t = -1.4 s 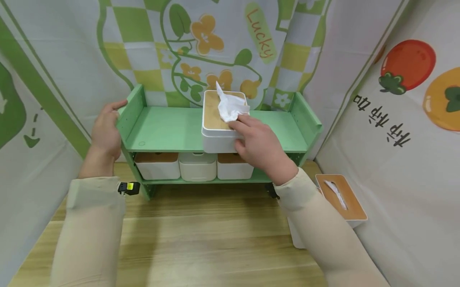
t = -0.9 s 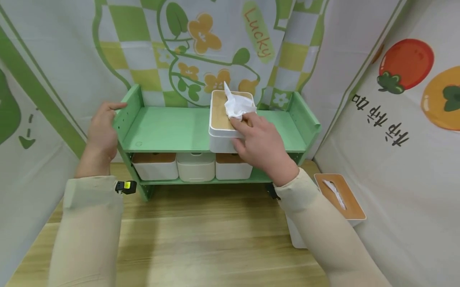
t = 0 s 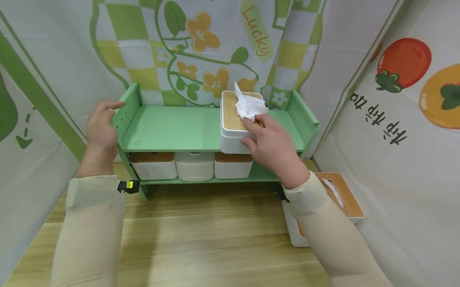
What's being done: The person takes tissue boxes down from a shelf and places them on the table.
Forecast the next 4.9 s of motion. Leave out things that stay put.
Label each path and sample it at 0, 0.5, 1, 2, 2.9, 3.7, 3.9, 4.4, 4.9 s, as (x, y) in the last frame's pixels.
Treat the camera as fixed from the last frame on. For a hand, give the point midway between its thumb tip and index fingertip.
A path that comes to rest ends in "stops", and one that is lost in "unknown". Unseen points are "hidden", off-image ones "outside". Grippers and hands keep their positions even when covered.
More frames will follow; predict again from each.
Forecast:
white tissue box with pale bamboo lid and crumpled tissue: (243, 120) (254, 121) (260, 124) (264, 128) (265, 131) (268, 134) stops
right hand: (235, 131) (247, 132) (257, 131) (260, 137) (261, 144) (282, 139) (293, 139) (285, 135) (284, 133)

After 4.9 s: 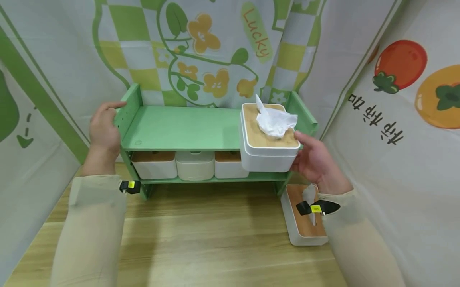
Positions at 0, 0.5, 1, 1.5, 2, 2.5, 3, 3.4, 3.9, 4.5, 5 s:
white tissue box with pale bamboo lid and crumpled tissue: (270, 136) (271, 139) (272, 149) (270, 167) (265, 185) (265, 191) (264, 204) (258, 214) (254, 219) (248, 218) (243, 219)
right hand: (283, 133) (284, 138) (286, 148) (286, 165) (281, 181) (279, 189) (277, 202) (271, 210) (266, 213) (257, 214) (252, 215)

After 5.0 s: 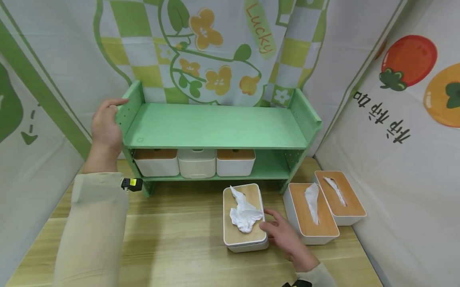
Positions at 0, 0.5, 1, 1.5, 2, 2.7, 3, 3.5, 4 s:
white tissue box with pale bamboo lid and crumpled tissue: (245, 218) (252, 218) (250, 218) (250, 218) (251, 218) (255, 216) (259, 216) (268, 215) (271, 214)
right hand: (254, 213) (260, 213) (250, 219) (236, 226) (231, 229) (235, 227) (241, 226) (248, 225) (253, 225)

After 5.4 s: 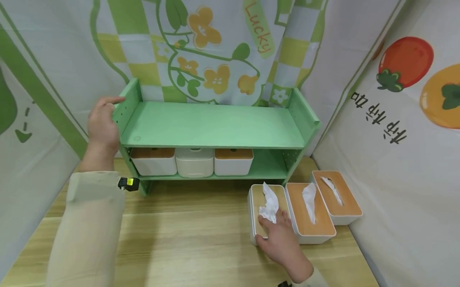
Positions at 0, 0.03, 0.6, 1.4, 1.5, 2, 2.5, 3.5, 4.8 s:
left hand: (112, 101) (112, 101) (112, 101) (111, 101) (111, 101) (111, 101) (111, 101) (112, 100) (227, 176)
right hand: (251, 224) (251, 224) (254, 222) (301, 154) (304, 144) (307, 115) (304, 110) stops

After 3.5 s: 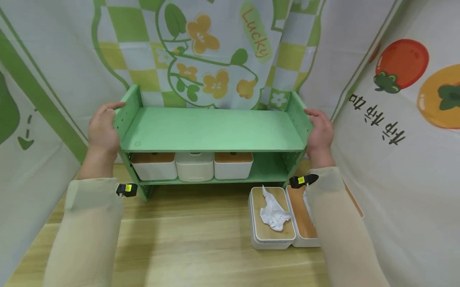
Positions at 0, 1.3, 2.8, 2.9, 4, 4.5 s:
left hand: (113, 106) (226, 179) (238, 173) (238, 173) (242, 170) (242, 171)

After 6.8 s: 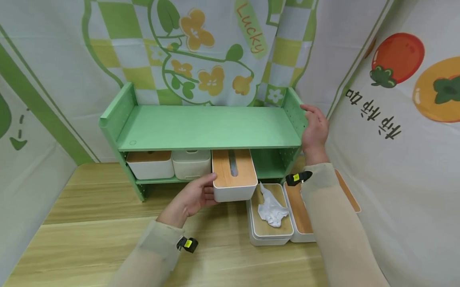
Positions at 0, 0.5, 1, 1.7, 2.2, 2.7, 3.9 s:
white tissue box with orange slotted wooden lid: (234, 173) (235, 177) (231, 188) (216, 213) (209, 220) (195, 220) (191, 221)
left hand: (213, 177) (213, 183) (210, 197) (194, 221) (189, 230) (176, 231) (170, 216)

